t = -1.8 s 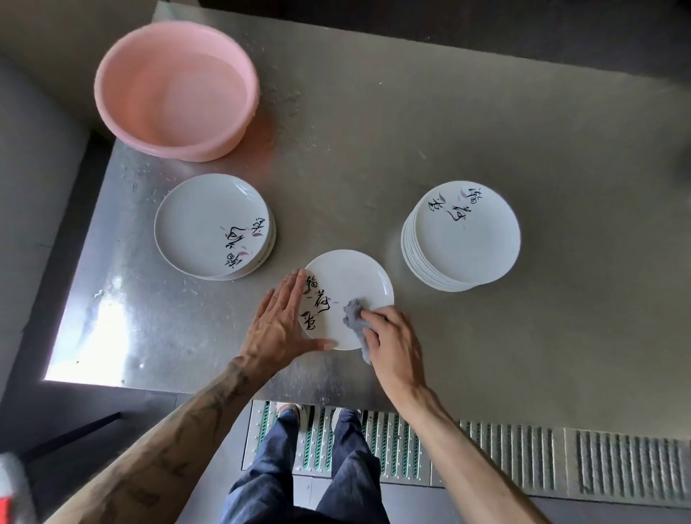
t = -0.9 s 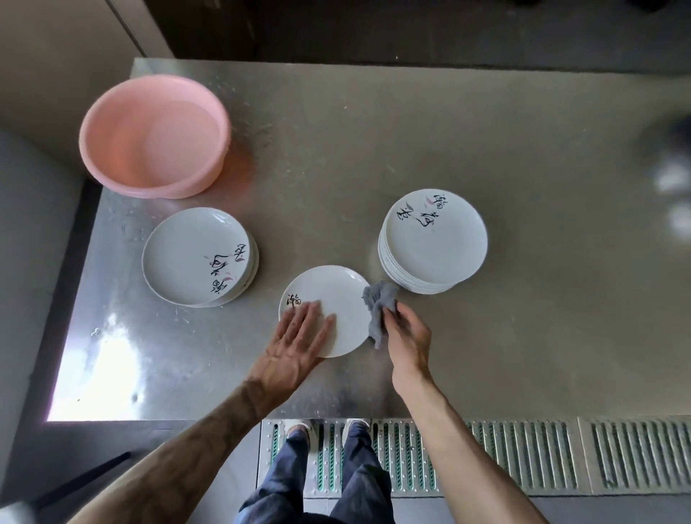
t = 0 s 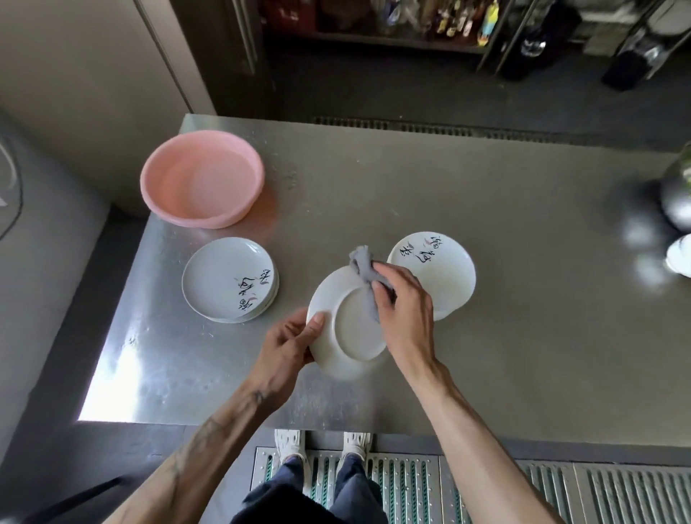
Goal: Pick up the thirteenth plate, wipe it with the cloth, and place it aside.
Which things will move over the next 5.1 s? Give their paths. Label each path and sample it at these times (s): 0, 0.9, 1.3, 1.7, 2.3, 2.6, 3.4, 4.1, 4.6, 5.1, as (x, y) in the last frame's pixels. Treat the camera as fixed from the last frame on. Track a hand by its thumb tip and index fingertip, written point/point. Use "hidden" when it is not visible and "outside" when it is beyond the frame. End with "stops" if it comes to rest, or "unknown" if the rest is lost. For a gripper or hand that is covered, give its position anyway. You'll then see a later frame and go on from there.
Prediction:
gray cloth: (366, 270) (316, 272) (327, 286) (309, 313) (370, 260) (314, 287) (317, 304) (383, 295) (308, 271) (393, 285)
white plate with calligraphy: (350, 322) (341, 309) (334, 302) (327, 304) (338, 307) (332, 298) (324, 285) (330, 291) (336, 320) (348, 307)
left hand: (325, 315)/(340, 317) (307, 297)/(328, 297) (298, 298)/(317, 292) (289, 303)/(309, 298) (296, 303)/(315, 297) (295, 297)/(313, 294) (283, 293)/(305, 286) (289, 294)/(309, 287) (306, 304)/(324, 304) (324, 305)/(337, 316)
right hand: (380, 283)/(372, 265) (342, 286)/(326, 264) (348, 306)/(336, 281) (332, 332)/(316, 308) (386, 272)/(376, 252) (337, 311)/(323, 289) (332, 333)/(326, 309) (390, 298)/(388, 283) (327, 280)/(310, 265) (397, 272)/(393, 284)

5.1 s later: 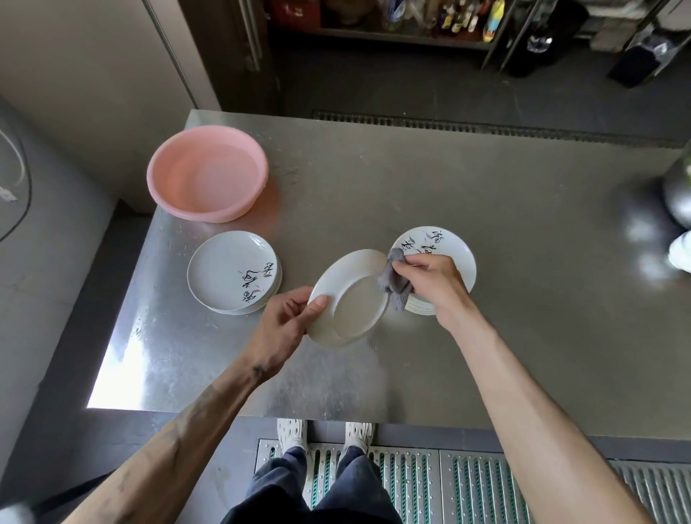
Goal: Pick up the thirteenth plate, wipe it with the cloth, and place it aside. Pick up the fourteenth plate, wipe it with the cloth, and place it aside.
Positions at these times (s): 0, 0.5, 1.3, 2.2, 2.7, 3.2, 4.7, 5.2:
gray cloth: (394, 278) (449, 277) (478, 287) (274, 261) (265, 264) (349, 303) (300, 299) (345, 298)
white plate with calligraphy: (350, 298) (396, 275) (436, 264) stops
white plate with calligraphy: (232, 270) (232, 270) (232, 270) (234, 271) (235, 272) (321, 301) (338, 317) (336, 319)
left hand: (326, 296)/(339, 306) (390, 297)/(399, 284) (413, 299)/(406, 255) (213, 295)/(195, 273) (214, 292)/(197, 271) (317, 326)/(281, 279) (330, 354)/(296, 301) (333, 353)/(295, 299)
right hand: (398, 265)/(395, 276) (445, 270)/(447, 268) (480, 282)/(487, 271) (274, 261)/(272, 252) (265, 262)/(264, 255) (352, 302)/(350, 299) (308, 308)/(306, 296) (351, 304)/(349, 293)

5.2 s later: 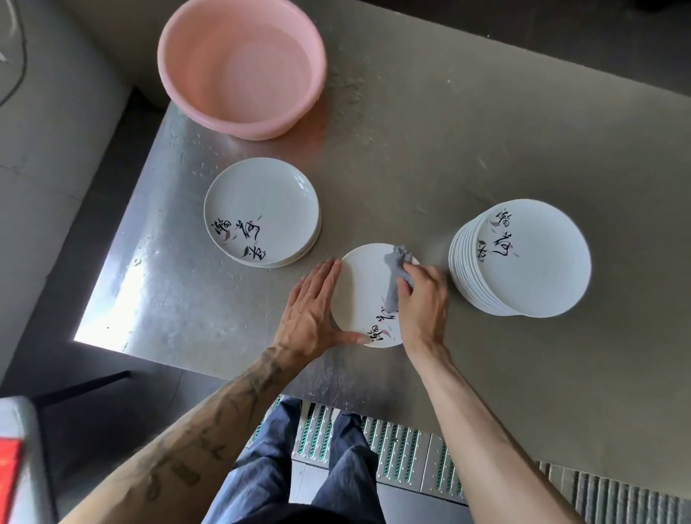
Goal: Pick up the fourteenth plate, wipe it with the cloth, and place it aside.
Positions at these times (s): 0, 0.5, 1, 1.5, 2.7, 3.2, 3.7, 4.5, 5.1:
gray cloth: (396, 273) (350, 294) (343, 308) (351, 274) (352, 313) (361, 326) (356, 328) (395, 276) (408, 285)
right hand: (403, 283)/(402, 269) (355, 297)/(348, 281) (346, 313)/(336, 295) (361, 286)/(351, 276) (372, 321)/(356, 308) (370, 326)/(359, 311) (366, 333)/(357, 319) (415, 289)/(405, 275) (425, 302)/(418, 283)

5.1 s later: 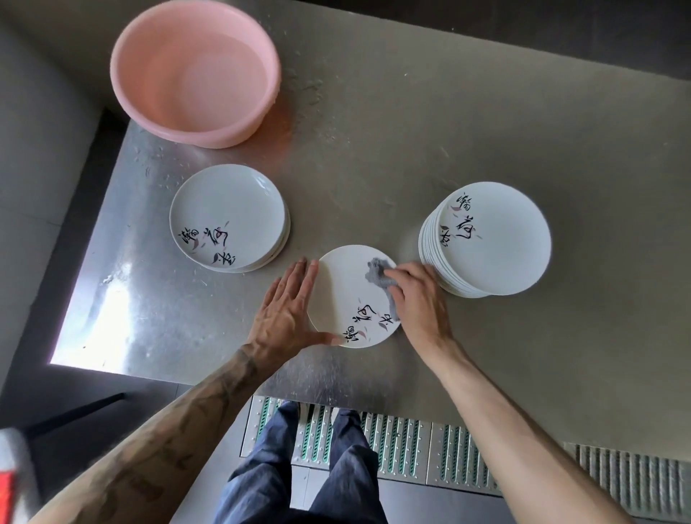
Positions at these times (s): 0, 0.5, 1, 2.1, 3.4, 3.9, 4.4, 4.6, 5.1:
gray cloth: (380, 277) (384, 274) (390, 313) (346, 269) (359, 257) (392, 256) (416, 247) (378, 249) (343, 261)
white plate with calligraphy: (355, 296) (356, 296) (356, 296) (386, 307) (385, 285) (374, 285) (382, 280) (384, 289) (363, 247)
left hand: (346, 342)/(310, 258) (343, 343)/(310, 259) (349, 345)/(340, 282) (356, 296)/(372, 313) (331, 278)/(360, 278) (326, 275)/(352, 281) (329, 268)/(355, 274) (343, 275)/(368, 278) (316, 260)/(338, 252)
right hand: (398, 291)/(390, 273) (401, 288)/(396, 269) (396, 320)/(403, 309) (370, 285)/(359, 258) (378, 291)/(369, 260) (407, 279)/(399, 249) (430, 263)/(431, 235) (390, 257)/(387, 229) (349, 296)/(345, 267)

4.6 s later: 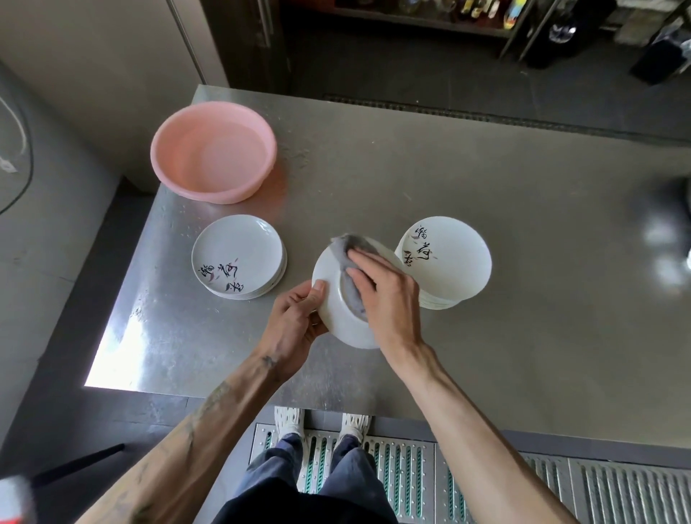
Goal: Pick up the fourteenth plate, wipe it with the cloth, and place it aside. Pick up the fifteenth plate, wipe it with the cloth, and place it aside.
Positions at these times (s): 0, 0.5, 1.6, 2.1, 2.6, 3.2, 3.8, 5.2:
gray cloth: (350, 263) (325, 272) (370, 274) (378, 241) (410, 250) (480, 269) (490, 283) (295, 247)
white plate with calligraphy: (356, 292) (340, 264) (335, 260) (351, 289) (368, 274) (426, 251) (451, 256) (443, 255)
left hand: (326, 282)/(345, 285) (307, 275)/(322, 269) (291, 269)/(312, 262) (312, 282)/(330, 290) (348, 271)/(346, 295) (413, 282)/(422, 267) (423, 291)/(423, 247) (223, 272)/(211, 255)
right hand: (358, 268)/(355, 249) (331, 298)/(327, 277) (370, 296)/(373, 271) (385, 243)/(374, 235) (415, 240)/(412, 241) (479, 262)/(487, 251) (490, 273)/(503, 267) (298, 245)/(298, 238)

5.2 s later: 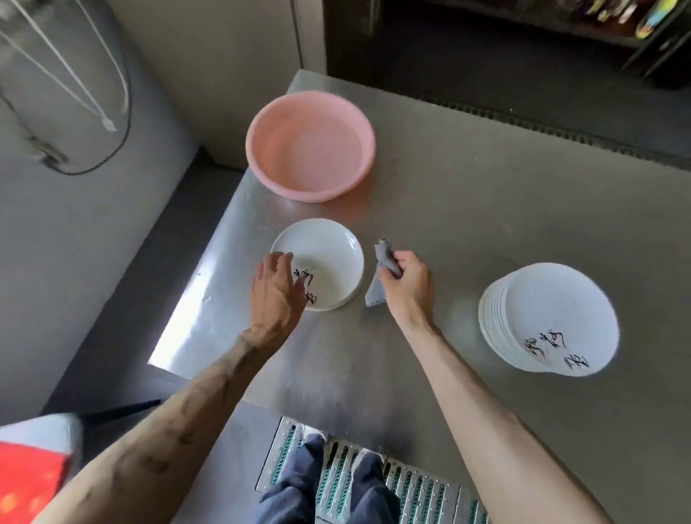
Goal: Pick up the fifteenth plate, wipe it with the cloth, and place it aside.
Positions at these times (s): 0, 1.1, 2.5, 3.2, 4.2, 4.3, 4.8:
gray cloth: (382, 270) (448, 348) (382, 315) (386, 326) (438, 316) (429, 338) (422, 354)
white plate with calligraphy: (317, 264) (406, 332) (411, 332) (416, 335) stops
left hand: (299, 281)/(290, 260) (389, 359)/(370, 309) (397, 368)/(369, 303) (399, 370)/(376, 303) stops
right hand: (387, 269)/(386, 261) (453, 345)/(451, 346) (382, 331)/(380, 318) (390, 347)/(386, 332) (441, 338)/(438, 318) (429, 359)/(428, 339) (428, 371)/(419, 357)

